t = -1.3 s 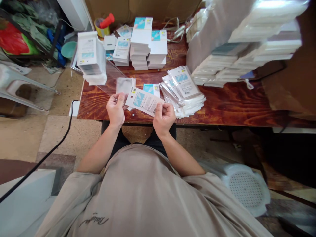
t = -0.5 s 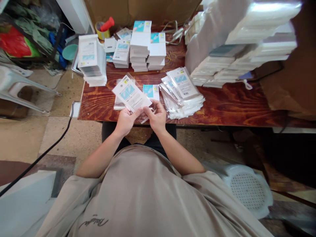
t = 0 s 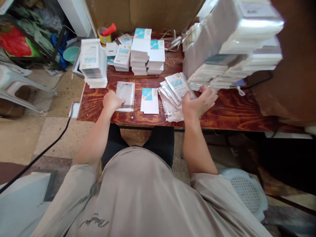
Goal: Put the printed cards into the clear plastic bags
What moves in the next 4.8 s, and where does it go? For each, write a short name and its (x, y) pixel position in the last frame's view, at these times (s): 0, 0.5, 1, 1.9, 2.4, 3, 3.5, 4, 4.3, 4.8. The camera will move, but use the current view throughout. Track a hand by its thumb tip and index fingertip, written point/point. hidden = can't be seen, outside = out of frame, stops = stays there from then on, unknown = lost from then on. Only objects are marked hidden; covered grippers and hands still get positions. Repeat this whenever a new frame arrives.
printed card: (151, 101) (151, 99) (157, 95) (150, 101) (140, 99) (139, 95) (181, 85) stops
clear plastic bag: (125, 95) (122, 87) (117, 75) (118, 82) (119, 87) (139, 96) (181, 86) stops
printed card: hidden hidden hidden hidden hidden hidden (150, 99) (150, 99) (151, 98) (149, 105)
clear plastic bag: hidden hidden hidden hidden hidden hidden (125, 94) (123, 93) (119, 87) (114, 79)
right hand: (186, 93)/(193, 89) (153, 112)/(152, 112) (164, 99)/(161, 101) (161, 102)/(158, 106) (149, 105)/(154, 111) (152, 103)/(153, 98) (166, 98)/(169, 92) (153, 112)/(153, 111) (154, 110)/(153, 110) (160, 106)/(160, 109)

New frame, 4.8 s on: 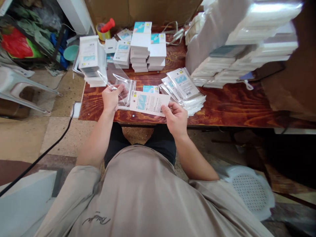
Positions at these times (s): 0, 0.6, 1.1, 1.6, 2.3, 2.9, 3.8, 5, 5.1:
printed card: (150, 103) (142, 99) (159, 82) (183, 82) (183, 82) (183, 82) hidden hidden hidden
clear plastic bag: (114, 77) (120, 83) (160, 83) (184, 84) (184, 84) (184, 84) hidden hidden hidden
printed card: hidden hidden (150, 98) (150, 98) (152, 96) (146, 98) (185, 80) (183, 83) (183, 83)
clear plastic bag: hidden hidden (124, 89) (122, 89) (116, 78) (119, 85) (185, 82) (183, 84) (183, 84)
printed card: hidden hidden hidden hidden hidden hidden (150, 98) (160, 97) (159, 92)
clear plastic bag: hidden hidden hidden hidden hidden hidden (124, 91) (115, 74) (118, 73)
left hand: (125, 82)/(119, 86) (133, 89)/(129, 90) (137, 95)/(132, 95) (120, 98)/(115, 95) (117, 82)/(118, 88) (131, 86)/(132, 92) (121, 93)/(114, 89) (118, 84)/(114, 86) (118, 85)/(117, 88)
right hand: (161, 104)/(162, 107) (148, 111)/(148, 111) (174, 89)/(177, 87) (151, 112)/(151, 105) (157, 107)/(155, 109) (157, 99)/(158, 107) (192, 83)/(197, 79) (161, 99)/(160, 100) (164, 99)/(163, 98)

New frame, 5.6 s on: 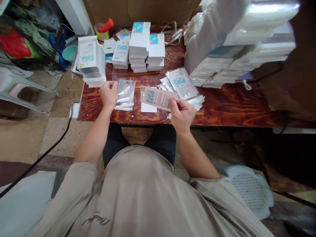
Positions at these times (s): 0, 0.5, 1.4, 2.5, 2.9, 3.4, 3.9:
printed card: (158, 98) (143, 109) (149, 101) (171, 75) (182, 83) stops
clear plastic bag: (114, 72) (118, 79) (117, 82) (172, 77) (182, 84) stops
printed card: (149, 105) (149, 105) (149, 105) (149, 105) (149, 105) (149, 98) (156, 91)
clear plastic bag: hidden hidden hidden (126, 90) (124, 92) (118, 85) (111, 78)
left hand: (116, 82)/(117, 84) (124, 85)/(122, 90) (129, 91)/(125, 95) (131, 96)/(123, 93) (124, 97)/(118, 93) unknown
right hand: (170, 98)/(168, 103) (154, 106)/(153, 110) (163, 103)/(158, 107) (180, 85)/(182, 83) (154, 105)/(155, 98) (151, 110)/(150, 110) (165, 96)/(163, 95)

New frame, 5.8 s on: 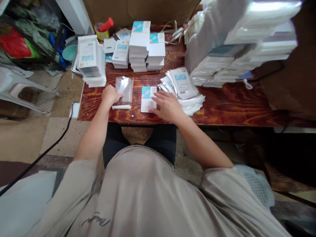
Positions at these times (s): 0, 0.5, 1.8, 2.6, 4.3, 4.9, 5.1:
printed card: (149, 99) (150, 97) (146, 109) (141, 102) (183, 83) stops
clear plastic bag: (123, 91) (122, 90) (118, 80) (122, 85) (184, 84) stops
printed card: hidden hidden (151, 93) (151, 93) (151, 93) (153, 101) (151, 105)
right hand: (153, 107)/(154, 99) (150, 111)/(150, 111) (158, 107)/(161, 111) (152, 112)/(155, 115) (149, 116)/(150, 110) (160, 109)/(158, 110) (166, 101)/(164, 107)

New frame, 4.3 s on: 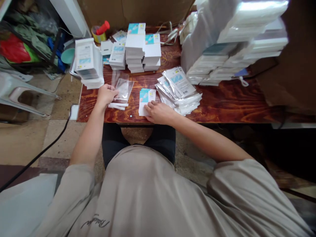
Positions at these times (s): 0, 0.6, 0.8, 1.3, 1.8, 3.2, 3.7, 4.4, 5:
printed card: (147, 102) (150, 100) (148, 105) (139, 99) (141, 95) (162, 78) (178, 81) stops
clear plastic bag: (118, 84) (114, 82) (113, 81) (109, 87) (107, 88) (162, 79) (178, 82) stops
printed card: hidden hidden hidden hidden hidden (145, 110) (145, 110) (151, 98) (135, 98)
clear plastic bag: hidden hidden hidden hidden hidden (122, 92) (123, 91) (114, 80) (119, 86)
left hand: (119, 92)/(115, 90) (124, 85)/(121, 89) (123, 84)/(121, 89) (128, 90)/(125, 92) (128, 92)/(129, 94) (145, 104)/(140, 104) (122, 102)/(116, 97) (118, 85)/(118, 92) (133, 95)/(133, 95)
right hand: (147, 116)/(148, 110) (157, 108)/(156, 109) (162, 100)/(161, 106) (149, 108)/(147, 112) (152, 102)/(155, 109) (174, 86)/(176, 82) (147, 127)/(146, 120) (166, 102)/(163, 109) (147, 106)/(148, 111)

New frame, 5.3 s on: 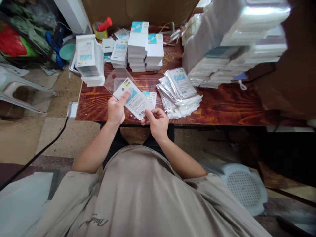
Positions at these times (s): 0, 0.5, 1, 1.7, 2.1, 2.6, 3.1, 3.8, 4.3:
printed card: (133, 99) (150, 85) (181, 82) stops
clear plastic bag: (123, 88) (151, 86) (181, 83) stops
printed card: hidden (146, 110) (146, 110) (153, 101) (147, 106) (144, 112) (145, 106) (140, 103) (131, 98)
clear plastic bag: hidden (121, 89) (121, 91) (109, 81) (117, 94) (117, 90) (113, 94) (109, 93) (131, 99)
left hand: (132, 92)/(130, 91) (137, 91)/(134, 92) (121, 96)/(117, 95) (124, 92)/(115, 92) (124, 92)/(121, 93) (129, 92)/(125, 98) (127, 93)/(123, 99) (130, 100)/(126, 100) (141, 110)/(140, 109)
right hand: (146, 108)/(150, 114) (167, 89)/(170, 84) (146, 126)/(145, 117) (167, 104)/(163, 108) (160, 107)/(157, 110) (157, 108)/(155, 114) (158, 104)/(156, 114) (152, 108)/(154, 119) (138, 115)/(148, 107)

